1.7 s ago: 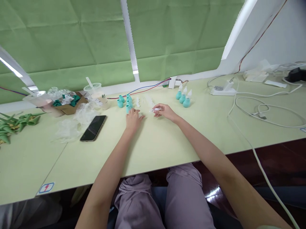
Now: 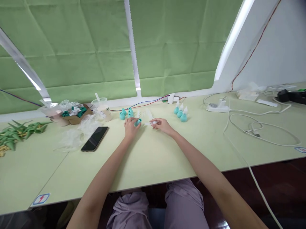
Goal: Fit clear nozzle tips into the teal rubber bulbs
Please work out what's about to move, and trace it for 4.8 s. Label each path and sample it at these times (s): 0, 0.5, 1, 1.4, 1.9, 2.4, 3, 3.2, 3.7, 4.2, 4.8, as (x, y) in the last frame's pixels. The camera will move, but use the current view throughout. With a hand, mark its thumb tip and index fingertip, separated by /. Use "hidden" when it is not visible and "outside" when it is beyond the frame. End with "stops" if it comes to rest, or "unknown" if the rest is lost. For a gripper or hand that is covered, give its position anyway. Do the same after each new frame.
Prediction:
teal rubber bulb: (138, 122) (144, 126) (147, 128) (147, 130) (145, 128) (163, 115) (164, 106) (164, 109) (167, 109) stops
clear nozzle tip: (154, 123) (153, 123) (152, 127) (152, 128) (150, 121) hidden hidden hidden hidden (167, 104) (167, 104)
left hand: (140, 123)/(139, 119) (147, 127)/(147, 124) (150, 130)/(149, 127) (151, 132)/(150, 129) (140, 120)/(141, 119) (124, 118)/(124, 119) (126, 119)/(126, 119) (127, 120)/(128, 120) (129, 120)/(131, 121) (130, 121)/(131, 121) (140, 126)/(141, 123)
right hand: (151, 125)/(150, 122) (151, 125)/(150, 122) (151, 130)/(149, 126) (150, 130)/(149, 127) (143, 131)/(142, 125) (161, 115)/(164, 114) (163, 108)/(165, 108) (164, 108)/(166, 108) (165, 110)/(170, 106) (146, 114)/(146, 112) (139, 124)/(138, 120)

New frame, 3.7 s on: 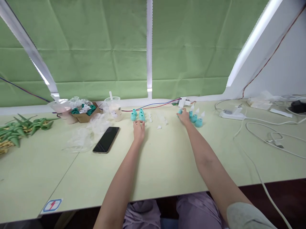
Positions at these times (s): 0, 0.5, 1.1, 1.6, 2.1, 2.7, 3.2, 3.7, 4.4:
clear nozzle tip: (159, 127) (159, 127) (154, 126) (153, 124) (150, 124) (151, 125) (154, 126) (158, 129) (159, 128)
left hand: (143, 122)/(144, 123) (144, 122)/(144, 123) (154, 128)/(155, 125) (153, 127)/(153, 125) (151, 126)/(151, 124) (153, 126)/(151, 125) (154, 128)/(154, 127) (158, 131)/(158, 129) (158, 129)/(158, 128)
right hand: (177, 113)/(182, 109) (162, 116)/(161, 114) (154, 126)/(153, 122) (155, 121)/(156, 121) (157, 117)/(156, 117) (155, 118)/(154, 118) (156, 124)/(156, 126) (160, 127)/(161, 130) (161, 128)/(161, 128)

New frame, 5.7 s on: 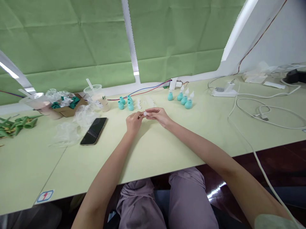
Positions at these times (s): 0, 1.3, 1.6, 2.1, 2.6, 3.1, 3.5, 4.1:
right hand: (147, 114)/(146, 111) (148, 116)/(146, 114) (148, 116)/(146, 114) (149, 115)/(147, 113) (149, 116)/(149, 115) (150, 117)/(151, 115) (150, 117)/(151, 115) (150, 115)/(148, 111)

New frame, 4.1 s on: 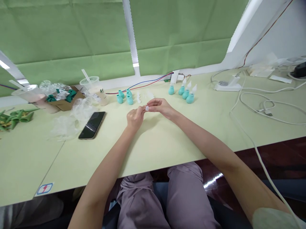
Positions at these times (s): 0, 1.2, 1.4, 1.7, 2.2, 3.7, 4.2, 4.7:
clear nozzle tip: (147, 109) (164, 94) (171, 99) (171, 101) hidden hidden (170, 103) (170, 103)
left hand: (146, 109)/(144, 109) (142, 106)/(140, 101) (132, 105)/(133, 105) (128, 105)/(130, 105) (126, 104)/(126, 105) (130, 107)/(130, 105) stops
right hand: (150, 109)/(148, 105) (161, 96)/(161, 95) (173, 100)/(170, 101) (170, 103)/(170, 101) (146, 96)/(144, 96) (139, 99)/(139, 100) (145, 94)/(144, 93) (154, 102)/(152, 100)

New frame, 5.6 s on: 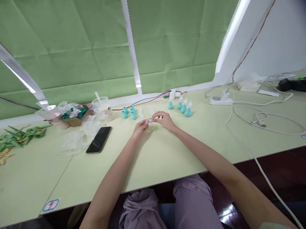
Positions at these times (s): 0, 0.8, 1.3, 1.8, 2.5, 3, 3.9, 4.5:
right hand: (152, 118)/(152, 120) (153, 123)/(150, 119) (152, 121)/(149, 118) (152, 121)/(151, 119) (152, 120)/(152, 121) (152, 120)/(152, 121) (151, 122)/(150, 122) (171, 115)/(170, 115)

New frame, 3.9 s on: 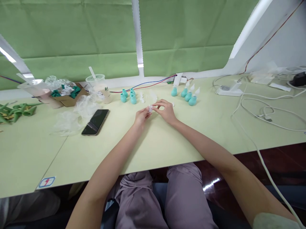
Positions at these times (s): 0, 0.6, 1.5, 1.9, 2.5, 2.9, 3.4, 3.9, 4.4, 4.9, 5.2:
teal rubber bulb: (133, 100) (133, 100) (133, 100) (133, 100) (133, 100) (133, 100) (133, 100) (129, 98) (130, 97) (148, 110) (147, 112)
clear nozzle tip: (173, 104) (173, 104) (176, 103) (159, 103) (158, 106) (159, 108) (162, 104) (161, 105) (160, 105) (159, 107) (156, 107)
left hand: (150, 107)/(151, 108) (150, 105)/(150, 106) (148, 105)/(148, 105) (154, 109)/(154, 107) (154, 110)/(157, 106) (155, 110)/(157, 107) (142, 102)/(141, 96) (131, 98)/(124, 96) (135, 99)/(133, 98) (151, 111)/(151, 108) (150, 111)/(150, 110)
right hand: (152, 107)/(151, 107) (174, 101)/(173, 102) (172, 105)/(170, 104) (157, 105)/(156, 103) (157, 108)/(157, 106) (157, 109)/(157, 106) (158, 103)/(157, 103) (156, 105)/(153, 104) (156, 104)/(153, 104) (155, 107)/(153, 105) (154, 108)/(152, 107)

